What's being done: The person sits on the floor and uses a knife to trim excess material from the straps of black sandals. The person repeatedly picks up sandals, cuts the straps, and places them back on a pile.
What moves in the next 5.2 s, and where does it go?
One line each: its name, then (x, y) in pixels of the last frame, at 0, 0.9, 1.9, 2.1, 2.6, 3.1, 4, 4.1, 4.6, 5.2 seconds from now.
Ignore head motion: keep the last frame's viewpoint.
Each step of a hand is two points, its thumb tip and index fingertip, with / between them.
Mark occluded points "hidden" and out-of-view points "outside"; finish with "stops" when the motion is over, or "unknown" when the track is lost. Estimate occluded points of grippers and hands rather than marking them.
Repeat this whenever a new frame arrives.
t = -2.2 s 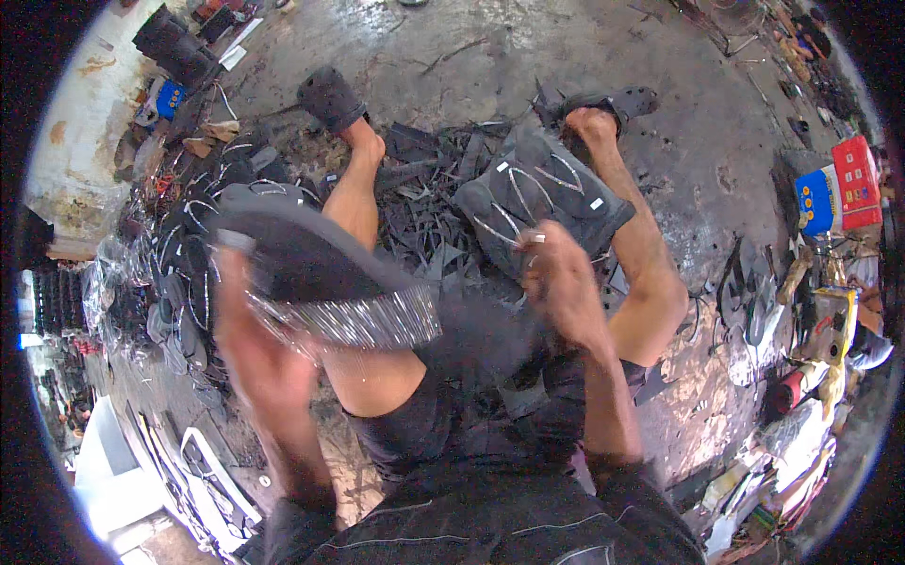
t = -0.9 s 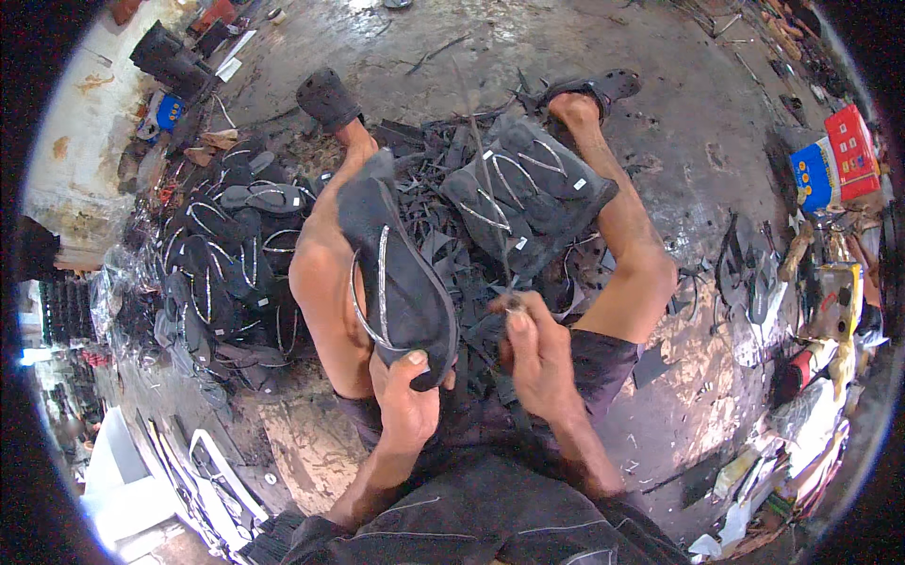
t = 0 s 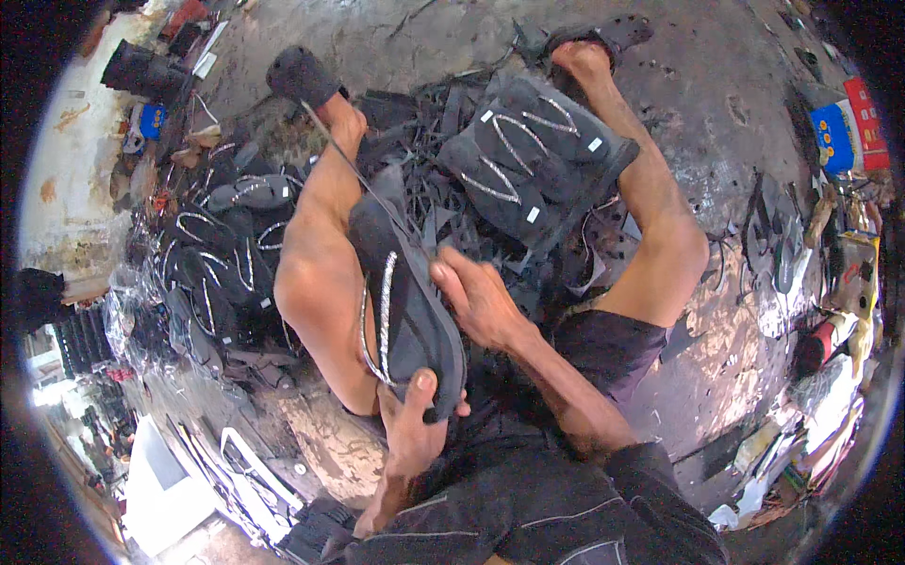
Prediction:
long knife: (382, 205) (528, 275) (378, 322) (346, 293) (503, 256) (471, 256) (797, 314) (784, 336) (687, 305) (524, 260)
black sandal with glittery straps: (407, 311) (383, 367) (404, 385) (395, 379) (385, 230) (415, 275) hidden hidden hidden hidden
black sandal with glittery straps: (495, 191) (495, 191) (495, 191) (495, 191) (495, 191) (495, 191) (495, 191) (495, 191) (449, 213) (470, 216)
black sandal with glittery straps: (529, 158) (529, 158) (529, 158) (529, 158) (529, 158) (529, 158) (529, 158) (529, 158) (501, 186) (526, 191)
black sandal with glittery straps: (563, 127) (563, 127) (563, 127) (563, 127) (563, 127) (563, 127) (563, 127) (563, 127) (552, 164) (570, 159)
left hand: (425, 374)/(426, 356) (289, 277)/(307, 247) (399, 350)/(399, 307) (360, 339)/(397, 300) (391, 231)/(400, 208) (444, 304)/(422, 250) (416, 244)/(406, 234) (528, 227)/(491, 231) (461, 205)/(455, 221) (487, 221)/(484, 232)
right hand: (436, 264)/(444, 267) (505, 377)/(501, 346) (443, 322)/(486, 303) (453, 313)/(487, 288) (539, 355)/(556, 336) (551, 351)/(575, 334) (783, 327)/(760, 321) (778, 339)/(758, 335) (599, 345)/(601, 321) (542, 319)/(568, 318)

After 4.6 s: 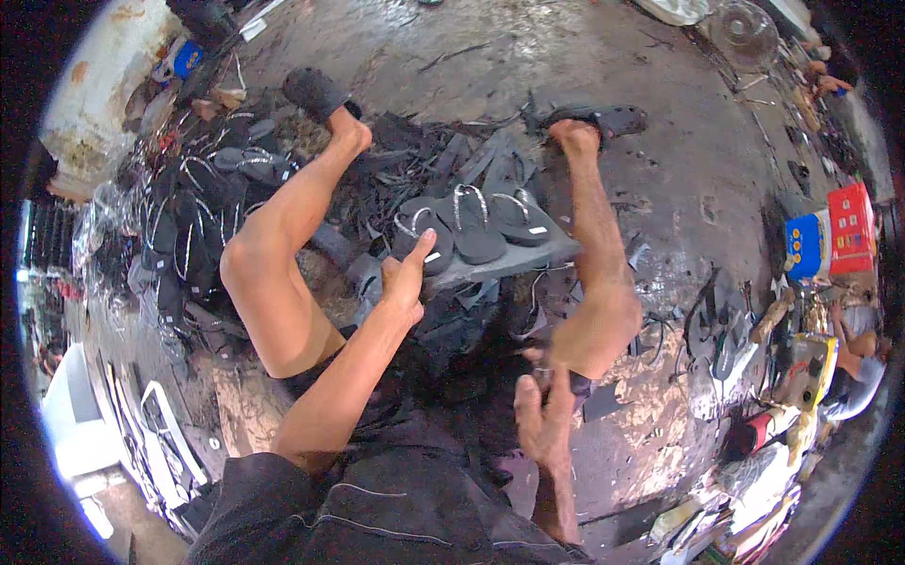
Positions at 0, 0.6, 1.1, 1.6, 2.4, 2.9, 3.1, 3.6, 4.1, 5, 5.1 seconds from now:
long knife: (615, 361) (474, 294) (472, 266) (486, 302) (460, 164) (403, 316) (424, 388) (320, 273) (566, 191) (392, 295) (384, 286)
black sandal with glittery straps: (420, 237) (437, 241) (444, 239) (453, 240) (357, 277) (298, 370) (296, 370) (298, 328) (248, 99) (348, 245) (345, 246)
black sandal with glittery straps: (471, 226) (490, 234) (497, 236) (499, 239) (505, 254) stops
black sandal with glittery straps: (518, 216) (533, 214) (541, 219) (540, 220) (546, 252) stops
left hand: (432, 234)/(423, 249) (450, 252)/(445, 262) (456, 259)/(451, 265) (459, 259)/(456, 271) (374, 360)/(349, 310) (301, 273)/(338, 278) (301, 290)/(337, 290) (319, 294)/(338, 284) (245, 185)/(247, 151) (380, 322)/(374, 274) (379, 324)/(374, 277)
right hand: (525, 379)/(532, 359) (478, 347)/(502, 354) (481, 321)/(504, 325) (502, 339)/(501, 327) (416, 212)/(410, 222) (447, 384)/(449, 367) (456, 437)/(463, 430) (386, 295)/(397, 280) (555, 239)/(535, 243) (454, 354)/(470, 350) (441, 345)/(453, 343)

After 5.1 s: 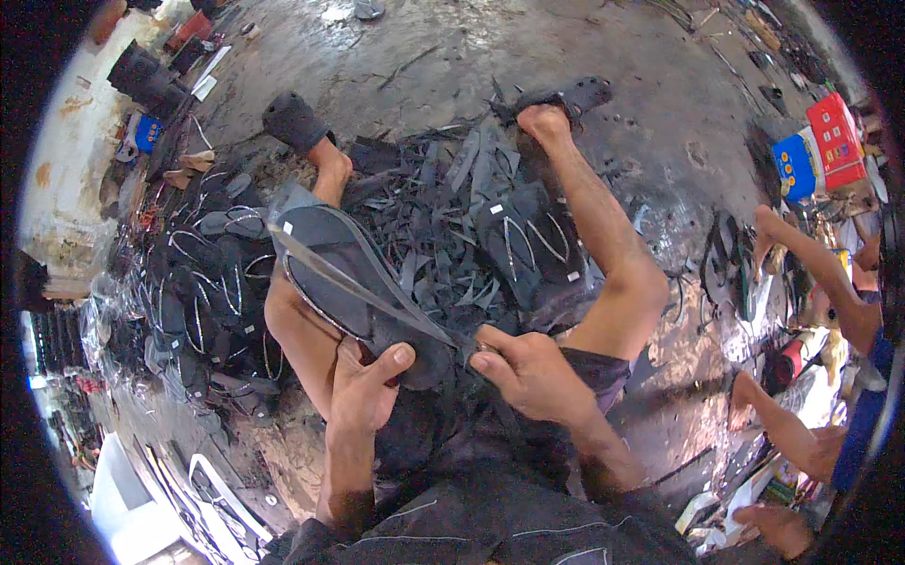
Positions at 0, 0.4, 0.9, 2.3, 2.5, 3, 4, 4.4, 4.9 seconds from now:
long knife: (403, 315) (413, 345) hidden (344, 340) (335, 332) (453, 184) (422, 309) (654, 287) (689, 251)
black sandal with glittery straps: (356, 290) (337, 291) (376, 298) (380, 402) (389, 409) (336, 263) (373, 316) (159, 274) hidden
left hand: (408, 354)/(390, 307) (351, 327)/(360, 314) (393, 364)/(390, 342) (374, 365)/(386, 352) (378, 359)/(387, 345) (343, 281)/(367, 253) (407, 351)/(392, 329) (167, 307)/(188, 260) (536, 252)/(483, 255)
right hand: (473, 360)/(483, 354) (468, 392)/(477, 388) (447, 181)/(442, 190) (417, 353)/(425, 314) (400, 339)/(423, 301) (473, 298)/(467, 326) (469, 361)/(479, 353) (634, 287)/(649, 265) (681, 248)/(677, 249)

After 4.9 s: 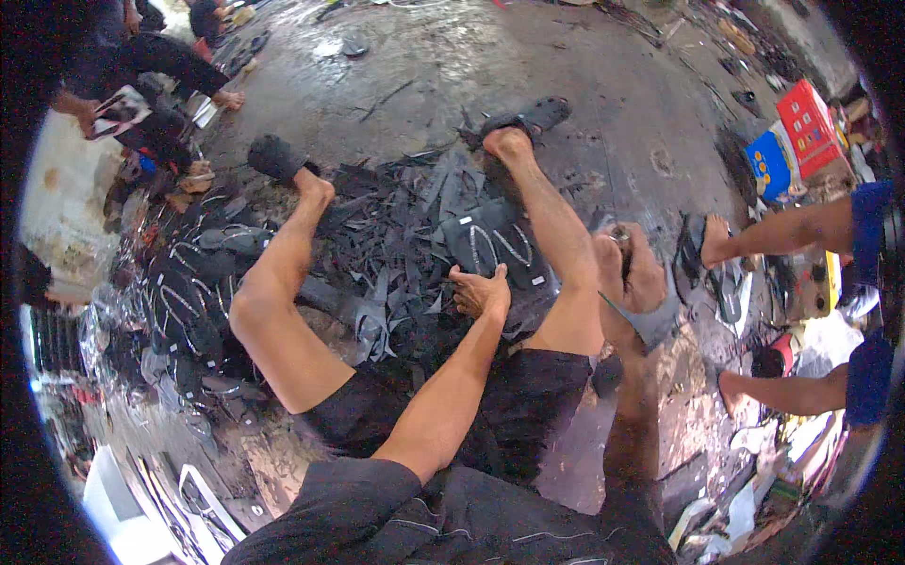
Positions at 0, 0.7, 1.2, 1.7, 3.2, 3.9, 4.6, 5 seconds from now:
long knife: (619, 237) (503, 294) (442, 305) (448, 297) (427, 262) (425, 259) (422, 253) (430, 407)
black sandal with glittery straps: (475, 247) (373, 259) (367, 249) (380, 252) (374, 237) (342, 281) (289, 389) (307, 391)
black sandal with glittery straps: (513, 243) (415, 237) (413, 229) (423, 235) (415, 216) (480, 219) stops
left hand: (501, 265)/(451, 271) (388, 261)/(384, 282) (389, 256)/(403, 272) (401, 262)/(405, 279) (391, 245)/(407, 260) (346, 309)/(364, 321) (306, 317)/(321, 297) (332, 353)/(345, 342)
right hand: (607, 233)/(610, 238) (491, 364)/(491, 350) (453, 344)/(476, 346) (452, 314)/(474, 319) (419, 260)/(425, 231) (399, 240)/(416, 231) (431, 329)/(425, 297) (471, 442)/(483, 436)

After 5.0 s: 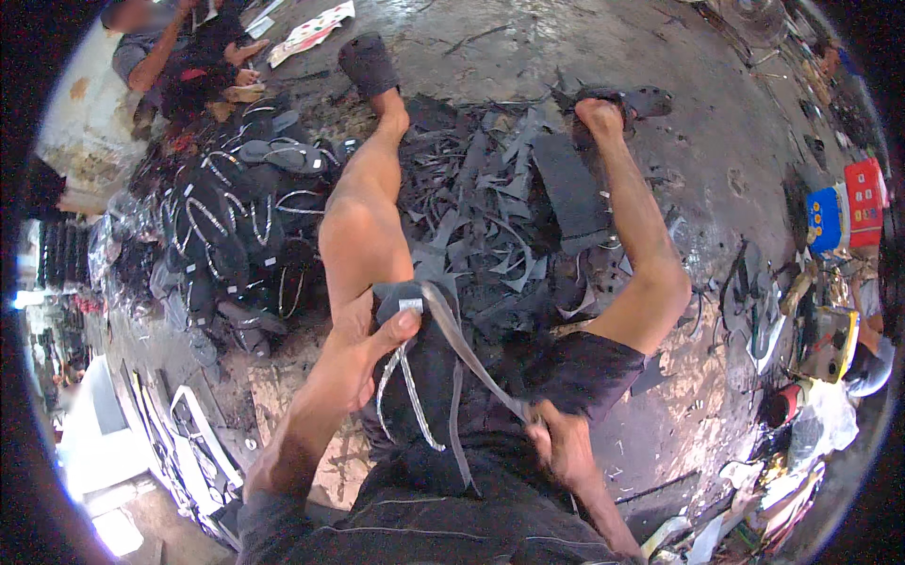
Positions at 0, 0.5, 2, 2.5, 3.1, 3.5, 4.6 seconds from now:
long knife: (488, 379) (399, 248) (445, 223) (460, 281) (522, 140) (480, 333) (408, 268)
black sandal with glittery straps: (421, 381) (432, 357) (417, 241) (418, 258) (464, 255) (426, 357) (424, 345)
left hand: (416, 312)/(419, 296) (445, 309)/(437, 290) (449, 313)/(445, 268) (440, 312)/(440, 286) (478, 354)/(435, 294) (380, 257)/(410, 256) (430, 300)/(429, 272)
right hand: (526, 425)/(534, 419) (467, 281)/(485, 282) (490, 295)/(501, 279) (506, 349)/(517, 339) (478, 187)/(476, 196) (526, 395)/(523, 382) (469, 272)/(485, 243)

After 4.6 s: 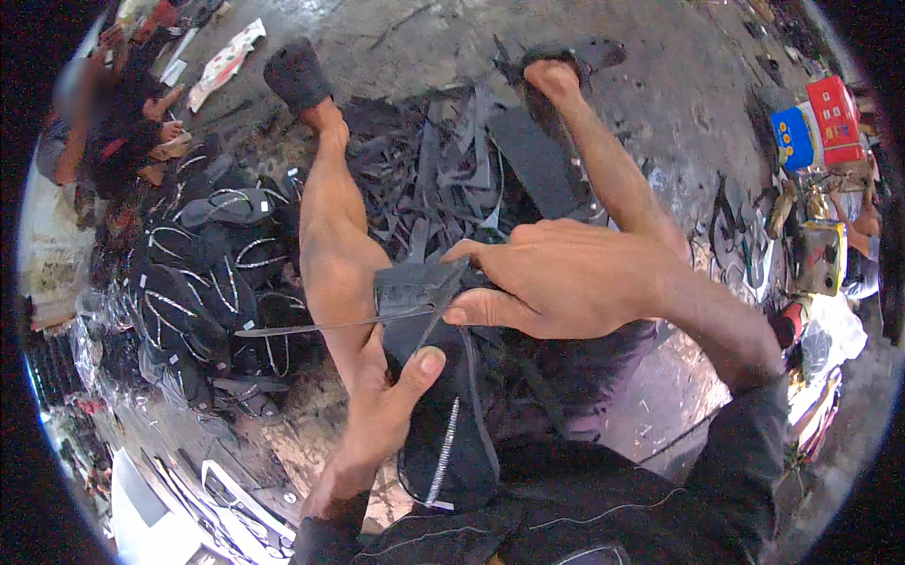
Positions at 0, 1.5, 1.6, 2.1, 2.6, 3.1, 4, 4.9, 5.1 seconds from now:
long knife: (396, 319) hidden hidden (761, 290) (699, 273) (637, 292) (400, 341) (495, 277) (479, 277)
black sandal with glittery straps: (438, 395) (426, 323) (390, 335) hidden hidden hidden hidden hidden hidden
black sandal with glittery straps: (534, 162) (534, 162) (534, 162) (534, 162) (532, 189) (428, 401) (441, 391) (435, 282) (432, 295)
left hand: (431, 351)/(418, 311) (487, 368)/(443, 315) (463, 398)/(413, 324) (510, 187)/(535, 126) (549, 178)/(530, 143) (400, 363)/(416, 329) (445, 378)/(425, 343) (465, 294)/(440, 265) (469, 328)/(441, 301)
right hand: (466, 311)/(471, 263) (541, 336)/(540, 310) (571, 291)/(565, 285) (760, 305)/(733, 286) (684, 275)/(679, 264) (575, 386)/(560, 362) (474, 336)/(465, 276) (565, 360)/(568, 348) (541, 358)/(537, 336)

